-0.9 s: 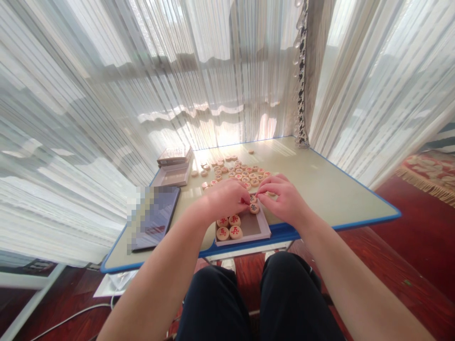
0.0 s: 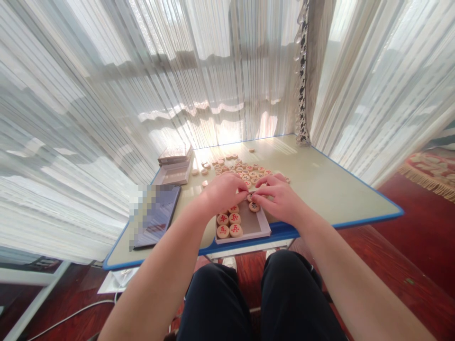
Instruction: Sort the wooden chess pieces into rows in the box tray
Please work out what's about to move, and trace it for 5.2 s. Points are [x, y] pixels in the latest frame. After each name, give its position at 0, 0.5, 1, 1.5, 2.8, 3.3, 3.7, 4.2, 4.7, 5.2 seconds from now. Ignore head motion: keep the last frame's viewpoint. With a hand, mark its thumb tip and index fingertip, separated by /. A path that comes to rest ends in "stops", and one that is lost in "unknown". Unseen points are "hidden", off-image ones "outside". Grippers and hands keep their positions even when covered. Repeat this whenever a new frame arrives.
left hand: [246, 193]/[247, 197] [244, 197]/[249, 201] [243, 195]/[248, 200] [226, 171]/[233, 174] [211, 177]/[215, 175] [214, 176]/[217, 175] [215, 176]/[217, 175] [216, 178]/[218, 176] [216, 175]/[219, 176] [217, 175]/[219, 170]
right hand: [255, 196]/[252, 200] [255, 193]/[253, 199] [255, 192]/[255, 200] [258, 189]/[258, 198] [227, 181]/[220, 183] [225, 178]/[220, 182] [221, 179]/[224, 184] [223, 180]/[222, 182] [225, 179]/[221, 178] [227, 178]/[222, 176]

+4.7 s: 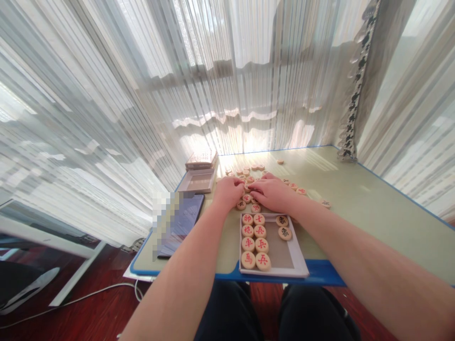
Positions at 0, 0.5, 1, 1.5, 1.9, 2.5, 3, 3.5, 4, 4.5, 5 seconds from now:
round wooden chess piece with black general character: [247, 189] [248, 184] [247, 187] [248, 185] [250, 178] [252, 173] [253, 174] [254, 173] [261, 181] [275, 205] [280, 201]
left hand: [242, 186]/[244, 187] [243, 187]/[245, 181] [245, 185]/[246, 183] [247, 187]/[247, 183] [249, 180]/[248, 176] [252, 179]/[250, 173] [253, 179]/[250, 173] [254, 177]/[252, 170] [264, 186]/[259, 180] [276, 211]/[273, 204] [281, 206]/[277, 199]
right hand: [252, 193]/[247, 190] [254, 192]/[248, 188] [254, 191]/[247, 187] [256, 189]/[246, 186] [256, 185]/[251, 176] [255, 178]/[253, 175] [255, 180]/[253, 173] [257, 176]/[254, 170] [293, 199]/[285, 191] [291, 211]/[282, 204] [289, 204]/[283, 199]

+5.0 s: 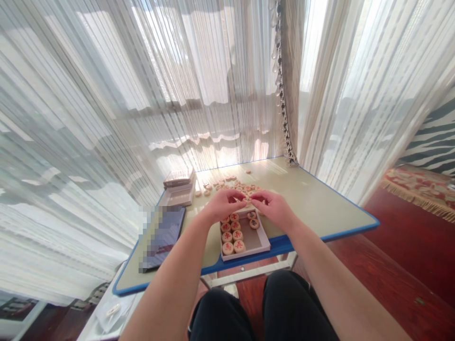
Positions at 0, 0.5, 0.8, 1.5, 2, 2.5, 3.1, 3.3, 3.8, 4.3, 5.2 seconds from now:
round wooden chess piece with black general character: [247, 200] [242, 200] [243, 205] [252, 212] stops
left hand: [247, 204]/[246, 200] [244, 204]/[240, 201] [248, 208]/[241, 205] [251, 213]/[248, 209] [252, 216]/[252, 214] [253, 214]/[251, 213] [252, 209]/[251, 208] [247, 201]/[248, 203] [250, 186]/[249, 189] [249, 187]/[247, 194] [239, 180]/[242, 186]
right hand: [253, 201]/[249, 199] [278, 184]/[275, 182] [272, 187]/[269, 185] [264, 196]/[258, 197] [263, 196]/[259, 198] [263, 196]/[259, 199] [264, 196]/[259, 199] [270, 193]/[264, 192] [268, 178]/[264, 178] [265, 190]/[262, 190] [271, 192]/[270, 195]

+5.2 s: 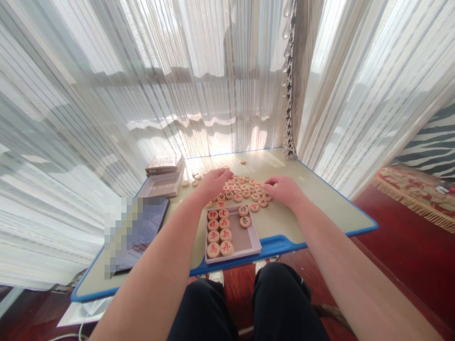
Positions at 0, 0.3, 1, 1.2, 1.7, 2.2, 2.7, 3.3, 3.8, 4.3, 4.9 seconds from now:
round wooden chess piece with black cannon character: hidden hidden hidden hidden hidden hidden hidden [258, 191] [262, 190] [253, 183] [251, 181]
left hand: [232, 172]/[235, 178] [233, 175]/[235, 182] [240, 179]/[241, 189] [239, 178]/[241, 186] [238, 177]/[237, 179] [238, 180]/[236, 181] [225, 171]/[229, 169] [228, 172]/[233, 174] [229, 175]/[233, 177] [248, 187]/[247, 182] [251, 187]/[251, 181]
right hand: [266, 187]/[265, 190] [265, 188]/[264, 190] [261, 191]/[262, 192] [261, 192]/[261, 192] [262, 185]/[261, 184] [266, 186]/[263, 187] [258, 187]/[256, 187] [256, 191]/[255, 192] [262, 193]/[259, 191] [255, 183]/[258, 179] [252, 189]/[251, 180]

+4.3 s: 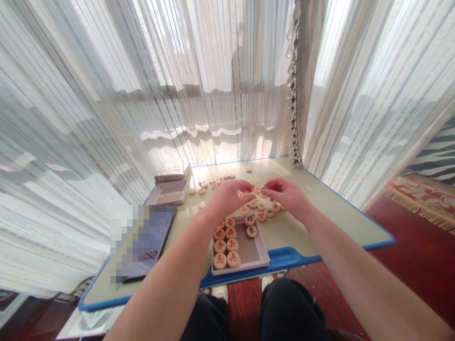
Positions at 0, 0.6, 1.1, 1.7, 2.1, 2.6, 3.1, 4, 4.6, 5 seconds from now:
round wooden chess piece with black cannon character: [261, 191] [259, 190] [255, 199] [254, 227] [253, 228] [253, 232] stops
left hand: [255, 195]/[255, 191] [259, 196]/[259, 190] [254, 207]/[253, 199] [252, 229]/[251, 235] [245, 230]/[252, 235] [244, 231]/[252, 234] [240, 231]/[245, 237] [237, 223]/[244, 228] [227, 206]/[235, 200] [222, 201]/[230, 197]
right hand: [263, 191]/[265, 188] [261, 198]/[259, 189] [258, 206]/[250, 196] [256, 232]/[249, 223] [255, 235]/[248, 227] [257, 233]/[253, 231] [257, 233]/[253, 230] [258, 233]/[255, 229] [261, 224]/[254, 221] [264, 213]/[257, 209]

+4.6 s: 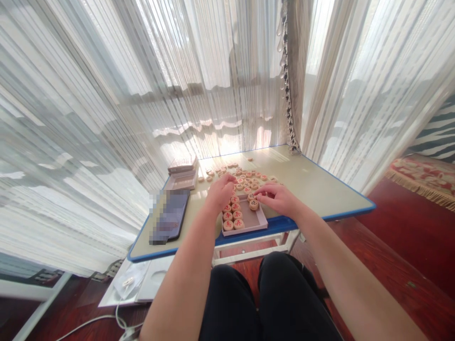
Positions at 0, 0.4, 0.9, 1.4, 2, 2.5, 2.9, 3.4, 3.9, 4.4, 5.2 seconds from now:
round wooden chess piece with black character: hidden hidden hidden [239, 187] [237, 183] [236, 176] [234, 173] [234, 175] [234, 174] [236, 175] [241, 182]
left hand: [230, 186]/[237, 181] [226, 183]/[233, 181] [224, 179]/[233, 181] [222, 175]/[232, 178] [225, 178]/[232, 183] [237, 180]/[236, 175] [237, 178]/[234, 171] [237, 179]/[234, 172] [237, 179]/[234, 172] [238, 180]/[236, 176] [243, 187]/[240, 181]
right hand: [258, 198]/[254, 197] [261, 189]/[256, 188] [242, 174]/[241, 174] [239, 188]/[242, 186] [239, 187]/[238, 183] [237, 178]/[236, 174] [236, 173]/[234, 171] [237, 176]/[235, 173] [237, 176]/[236, 173] [242, 175]/[238, 170] [257, 194]/[255, 186]

